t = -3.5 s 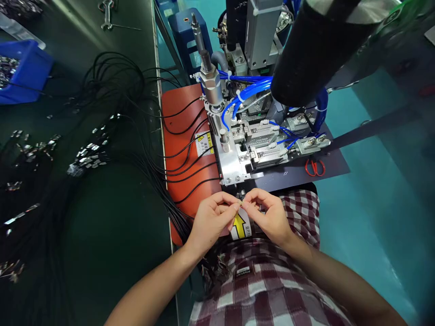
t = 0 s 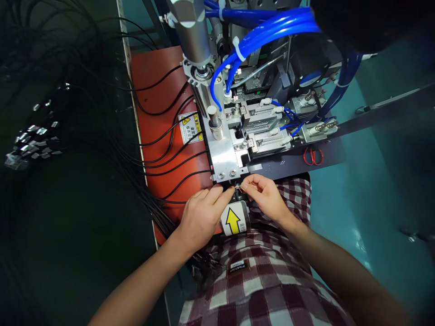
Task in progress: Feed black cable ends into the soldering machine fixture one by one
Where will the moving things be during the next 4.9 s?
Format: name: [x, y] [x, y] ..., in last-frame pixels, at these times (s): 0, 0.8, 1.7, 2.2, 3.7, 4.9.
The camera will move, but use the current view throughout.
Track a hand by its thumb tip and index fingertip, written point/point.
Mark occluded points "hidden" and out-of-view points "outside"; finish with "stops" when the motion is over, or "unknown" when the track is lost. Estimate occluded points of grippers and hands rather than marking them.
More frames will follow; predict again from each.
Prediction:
left hand: [225, 198]/[232, 189] [225, 198]/[233, 188] [224, 198]/[232, 189] [226, 202]/[234, 187] [224, 201]/[236, 187] [214, 215]/[214, 194]

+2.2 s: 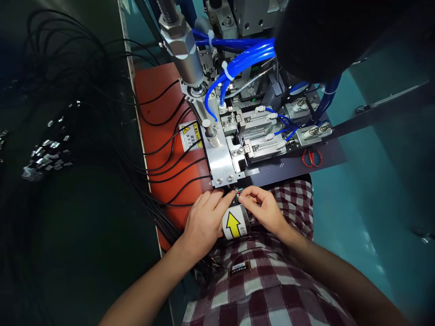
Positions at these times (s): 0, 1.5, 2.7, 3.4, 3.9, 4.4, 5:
black cable with stripped end: [237, 193] [237, 190] [228, 192] [225, 191] [201, 162] [188, 184] [188, 184]
black cable with stripped end: hidden hidden hidden hidden hidden [192, 252] [229, 217]
left hand: [226, 206]/[233, 191] [224, 205]/[235, 192] [215, 220]/[214, 198] [211, 217]/[213, 198] [196, 184]/[205, 169] [187, 245]/[190, 257] [221, 228]/[224, 221]
right hand: [239, 194]/[242, 200] [242, 184]/[243, 189] [239, 185]/[241, 192] [259, 186]/[260, 192] [263, 192]/[264, 196] [263, 211]/[265, 220] [244, 216]/[241, 214]

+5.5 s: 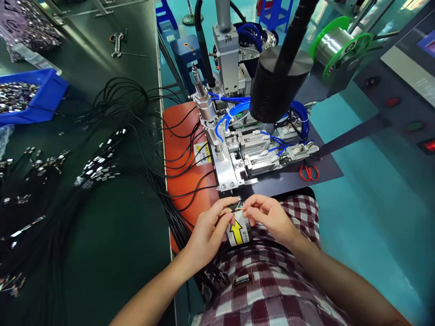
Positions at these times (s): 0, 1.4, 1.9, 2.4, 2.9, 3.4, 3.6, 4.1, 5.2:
left hand: [232, 214]/[238, 200] [234, 207]/[234, 211] [233, 209]/[232, 213] [233, 211]/[232, 214] [232, 209]/[231, 214] [235, 216]/[235, 217] [237, 217]/[236, 218] [234, 209]/[231, 215] [233, 213]/[231, 215]
right hand: [246, 207]/[244, 209] [238, 207]/[239, 208] [236, 212]/[239, 213] [235, 213]/[240, 217] [234, 212]/[238, 216] [236, 212]/[241, 216] [237, 213]/[242, 218] [236, 211]/[238, 213] [234, 210]/[239, 217]

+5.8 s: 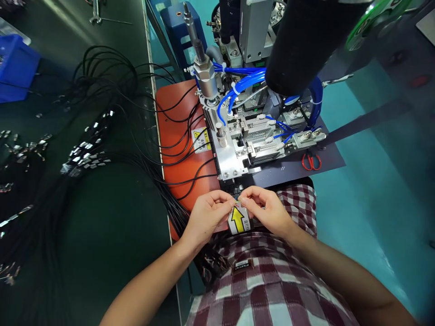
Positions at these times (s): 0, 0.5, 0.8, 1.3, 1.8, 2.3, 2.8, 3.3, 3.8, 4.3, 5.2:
black cable with stripped end: [236, 202] [239, 199] [240, 189] stops
left hand: [239, 198]/[234, 204] [239, 203]/[238, 198] [230, 199]/[239, 192] [227, 197]/[238, 189] [229, 198]/[238, 189] [228, 199]/[238, 189] [228, 199]/[238, 189] [229, 198]/[237, 188] [233, 198]/[239, 188] [231, 198]/[238, 188] [229, 200]/[238, 188]
right hand: [239, 200]/[240, 204] [242, 195]/[246, 202] [243, 187]/[247, 193] [243, 185]/[246, 190] [243, 184]/[246, 190] [243, 184]/[246, 189] [244, 184]/[245, 190] [246, 185]/[246, 191] [247, 184]/[247, 189] [243, 185]/[245, 190] [245, 185]/[245, 187]

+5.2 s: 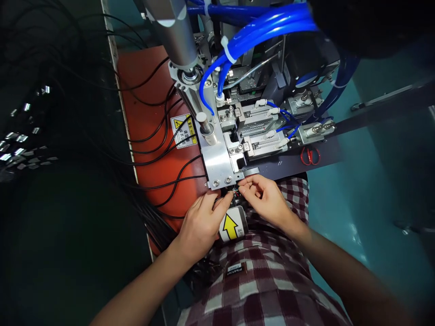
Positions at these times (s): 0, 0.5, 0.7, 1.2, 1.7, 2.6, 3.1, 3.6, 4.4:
left hand: [220, 206]/[231, 193] [219, 208]/[231, 193] [220, 207]/[231, 192] [221, 206]/[231, 192] [223, 206]/[230, 194] [211, 206]/[219, 195] [207, 206]/[216, 199] [207, 207]/[217, 197] [202, 216]/[215, 197]
right hand: [239, 187]/[238, 189] [241, 186]/[241, 191] [240, 184]/[240, 188] [239, 187]/[240, 191] [237, 196]/[239, 201] [236, 185]/[238, 191] stops

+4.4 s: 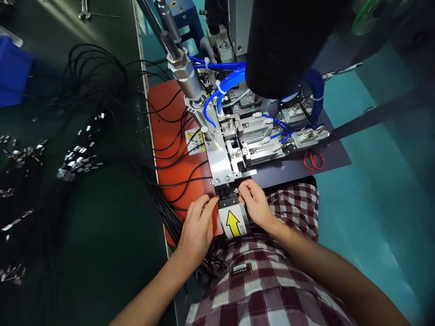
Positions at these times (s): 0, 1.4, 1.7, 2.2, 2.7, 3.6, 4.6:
black cable with stripped end: [230, 192] [181, 192] stops
black cable with stripped end: hidden [189, 245] [190, 245] [207, 224] [230, 209] [227, 211] [233, 210]
left hand: [209, 213]/[220, 196] [181, 240]/[185, 249] [179, 240]/[183, 241] [188, 235]/[193, 234] [224, 214]/[228, 202] [227, 216]/[232, 200] [236, 212]/[234, 214]
right hand: [240, 184]/[241, 192] [259, 211]/[262, 222] [243, 226]/[237, 231] [231, 227]/[230, 217] [242, 205]/[240, 203] [230, 211]/[233, 216] [240, 210]/[239, 212]

